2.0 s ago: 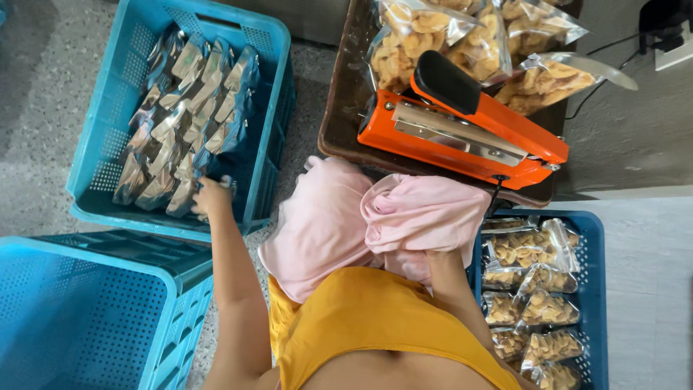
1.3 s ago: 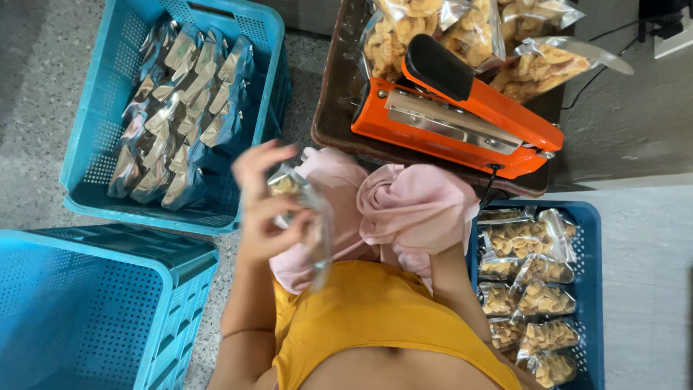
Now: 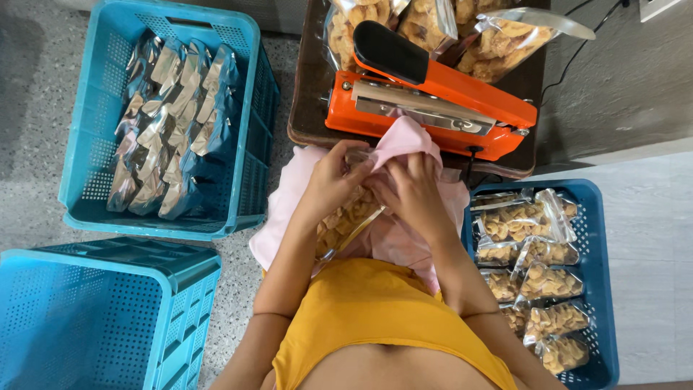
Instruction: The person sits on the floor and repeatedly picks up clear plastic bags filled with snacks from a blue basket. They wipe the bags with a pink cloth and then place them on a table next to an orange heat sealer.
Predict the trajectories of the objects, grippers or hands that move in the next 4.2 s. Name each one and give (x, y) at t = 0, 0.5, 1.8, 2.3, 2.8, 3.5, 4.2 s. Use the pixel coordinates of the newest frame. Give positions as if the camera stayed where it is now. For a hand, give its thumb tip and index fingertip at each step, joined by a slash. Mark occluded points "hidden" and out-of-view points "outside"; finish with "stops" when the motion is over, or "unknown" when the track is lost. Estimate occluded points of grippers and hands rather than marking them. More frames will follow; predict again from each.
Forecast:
pink cloth: (407, 152) (401, 148) (393, 151) (404, 181) (399, 179) (388, 191) (387, 173)
clear bag of snacks: (349, 214) (351, 215) (347, 221) (346, 209) (339, 203) (366, 190) (349, 171)
left hand: (365, 164)/(362, 147) (365, 160)/(369, 151) (349, 175)/(360, 158) (338, 162)/(347, 153) (325, 148)/(329, 142) (365, 205)/(358, 161) (364, 216)/(356, 164)
right hand: (373, 185)/(379, 156) (372, 176)/(371, 158) (376, 178)/(378, 155) (388, 193)/(382, 171) (389, 182)/(380, 170) (355, 194)/(360, 167) (353, 196)/(385, 158)

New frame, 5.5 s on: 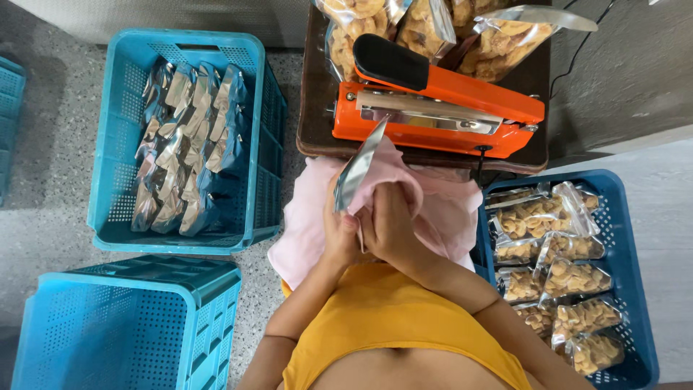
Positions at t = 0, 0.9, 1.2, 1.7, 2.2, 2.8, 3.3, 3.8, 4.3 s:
pink cloth: (390, 182) (388, 234) (377, 210) (377, 210) (389, 199) (385, 195) (369, 187) (360, 183) (387, 183)
clear bag of snacks: (360, 173) (348, 201) (306, 143) (308, 44) (353, 5) (346, 27) stops
clear bag of snacks: (222, 153) (222, 153) (222, 153) (222, 153) (222, 153) (222, 153) (216, 147) (218, 159) (279, 177)
left hand: (345, 224)/(352, 169) (331, 192)/(333, 150) (315, 166)/(261, 123) (325, 67)/(295, 19) (356, 40)/outside (252, 108)/(226, 94) (228, 146)/(183, 148) (222, 151)/(223, 160) (301, 196)/(296, 200)
right hand: (352, 213)/(370, 172) (355, 223)/(355, 174) (314, 156)/(305, 122) (378, 212)/(367, 203) (387, 239)/(400, 238) (389, 206)/(395, 191) (360, 215)/(374, 201) (357, 216)/(362, 185) (411, 181)/(393, 174)

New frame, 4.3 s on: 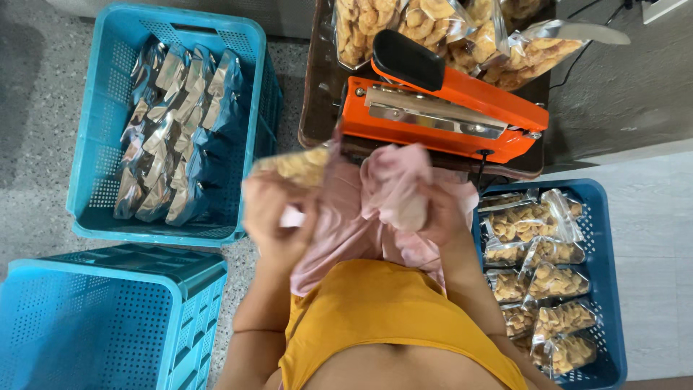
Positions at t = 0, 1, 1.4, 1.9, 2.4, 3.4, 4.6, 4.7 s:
pink cloth: (396, 186) (409, 178) (411, 178) (411, 181) (399, 163) (417, 165) (408, 166) (412, 168)
clear bag of snacks: (298, 173) (356, 224) (355, 224) (362, 227) (362, 230) (367, 223) (359, 232) (357, 226)
left hand: (317, 194)/(312, 198) (385, 197)/(368, 173) (358, 169)/(355, 159) (368, 160)/(362, 158) (360, 170)/(368, 164) (356, 169)/(364, 173) (368, 170)/(367, 172) (355, 165)/(358, 161)
right hand: (418, 185)/(399, 177) (397, 203)/(398, 197) (399, 209)/(402, 179) (380, 210)/(385, 169) (373, 177)/(374, 161) (393, 186)/(388, 177) (376, 192)/(384, 184) (380, 189)/(388, 184)

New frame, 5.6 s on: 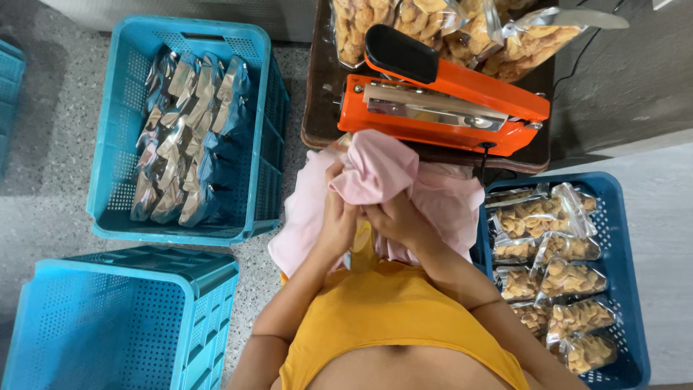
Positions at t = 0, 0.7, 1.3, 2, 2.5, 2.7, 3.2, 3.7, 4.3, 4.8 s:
pink cloth: (377, 168) (377, 170) (400, 200) (361, 191) (363, 199) (371, 183) (390, 213) (375, 206) stops
clear bag of snacks: (360, 222) (333, 172) (329, 151) (320, 156) (313, 159) (323, 159) (307, 161) (332, 192) (302, 37) (352, 4)
left hand: (356, 191)/(347, 161) (339, 213)/(319, 178) (293, 162)/(306, 145) (292, 185)/(309, 153) (290, 183)/(289, 144) (304, 185)/(313, 149) (259, 164)/(286, 132) (298, 198)/(329, 150) (338, 63)/(274, 27) (369, 46)/outside
right hand: (362, 194)/(362, 167) (352, 201)/(355, 178) (376, 199)/(373, 182) (340, 228)/(333, 209) (335, 234)/(331, 212) (337, 216)/(335, 191) (378, 246)/(372, 220) (347, 204)/(374, 131) (336, 25)/(328, 8) outside

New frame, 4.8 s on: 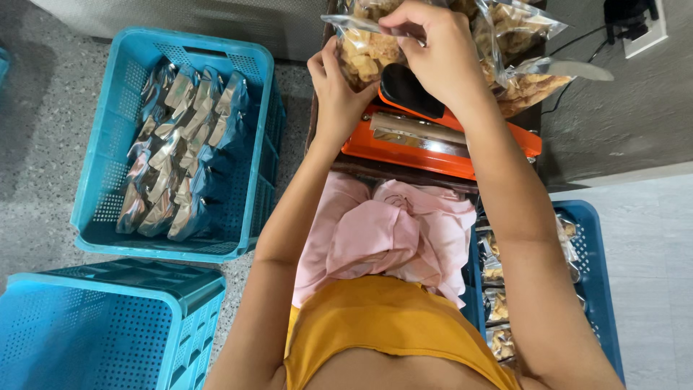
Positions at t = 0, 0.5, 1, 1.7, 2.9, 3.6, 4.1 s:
pink cloth: (374, 233) (374, 233) (368, 225) (411, 219) (423, 196) (421, 198) (428, 212)
clear bag of snacks: (225, 129) (225, 129) (225, 129) (224, 142) (338, 235) (367, 233) (362, 233)
left hand: (378, 84)/(334, 35) (370, 93)/(320, 32) (237, 136)/(193, 130) (231, 133)/(227, 141) (415, 214)/(406, 210) (374, 181)/(358, 163) (368, 179)/(357, 180)
right hand: (400, 34)/(388, 20) (428, 69)/(423, 45) (370, 242)/(383, 247) (457, 217)/(445, 206) (418, 199)/(428, 206) (412, 220)/(423, 190) (422, 244)/(411, 233)

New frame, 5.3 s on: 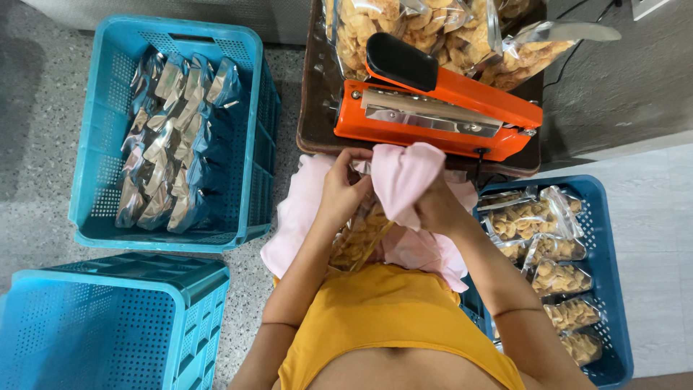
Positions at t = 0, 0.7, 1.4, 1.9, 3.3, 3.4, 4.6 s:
pink cloth: (406, 179) (403, 152) (400, 163) (426, 161) (413, 177) (419, 176) (405, 199)
clear bag of snacks: (360, 227) (368, 222) (368, 228) (374, 219) (361, 219) (368, 211) (373, 198)
left hand: (369, 177)/(369, 157) (371, 168)/(374, 156) (369, 170)/(372, 161) (366, 177)/(373, 165) (347, 165)/(350, 164) (352, 157)/(347, 146) (395, 222)/(383, 169)
right hand: (397, 202)/(395, 180) (389, 173)/(384, 160) (390, 194)/(385, 169) (416, 182)/(415, 154) (410, 202)/(412, 171) (420, 185)/(418, 161) (365, 206)/(381, 179)

